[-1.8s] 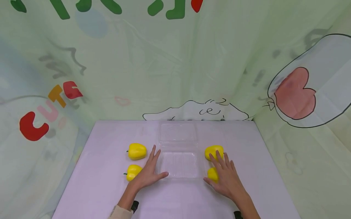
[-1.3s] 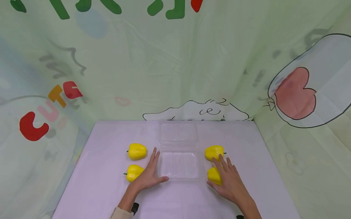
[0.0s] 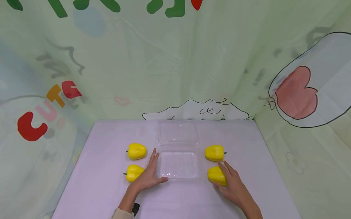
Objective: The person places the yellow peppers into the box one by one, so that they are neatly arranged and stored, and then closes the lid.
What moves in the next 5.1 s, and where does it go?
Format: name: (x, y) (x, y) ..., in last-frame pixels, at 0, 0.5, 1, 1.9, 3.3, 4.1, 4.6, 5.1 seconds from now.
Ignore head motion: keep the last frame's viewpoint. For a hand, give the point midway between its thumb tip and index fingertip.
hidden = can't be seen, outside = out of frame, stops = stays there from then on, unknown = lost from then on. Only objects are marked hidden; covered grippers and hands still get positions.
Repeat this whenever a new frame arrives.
yellow bell pepper: (217, 175) (217, 175) (217, 175) (217, 175) (206, 168) (197, 165) (194, 165) (191, 167)
right hand: (223, 172) (224, 173) (224, 173) (225, 173) (213, 167) (204, 165) (201, 164) (198, 166)

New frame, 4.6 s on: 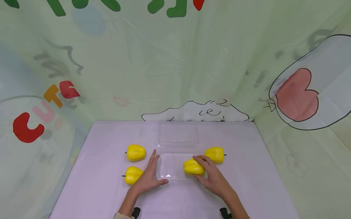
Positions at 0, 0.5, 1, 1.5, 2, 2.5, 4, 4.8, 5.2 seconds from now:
right hand: (201, 166) (198, 168) (198, 169) (198, 170) (197, 170) (197, 169) (200, 165) (223, 151) (224, 151)

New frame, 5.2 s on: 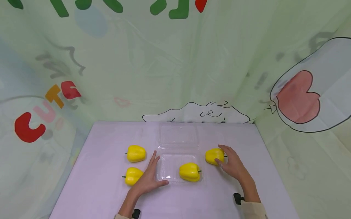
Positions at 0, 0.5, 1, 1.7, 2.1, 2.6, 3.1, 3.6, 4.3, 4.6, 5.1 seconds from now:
yellow bell pepper: (215, 156) (214, 156) (214, 157) (214, 156) (214, 157) (214, 153) (209, 152) (197, 155) (191, 154) stops
right hand: (225, 153) (225, 153) (223, 154) (224, 154) (224, 154) (224, 151) (218, 150) (206, 153) (199, 153) stops

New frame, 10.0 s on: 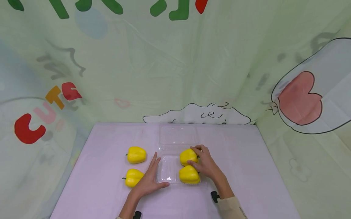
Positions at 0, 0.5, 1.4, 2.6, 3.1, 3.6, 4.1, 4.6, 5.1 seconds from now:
right hand: (197, 154) (196, 154) (197, 154) (197, 154) (202, 156) (203, 169) stops

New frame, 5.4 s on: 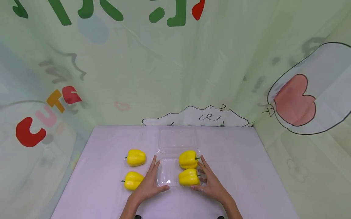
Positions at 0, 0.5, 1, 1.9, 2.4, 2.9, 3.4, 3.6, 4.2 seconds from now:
yellow bell pepper: (134, 181) (134, 181) (134, 181) (135, 181) (136, 181) (137, 181) (140, 177) (143, 175) (161, 174)
left hand: (173, 173) (163, 171) (139, 177) (140, 178) (140, 179) (142, 178) (146, 175) (149, 173) (166, 173)

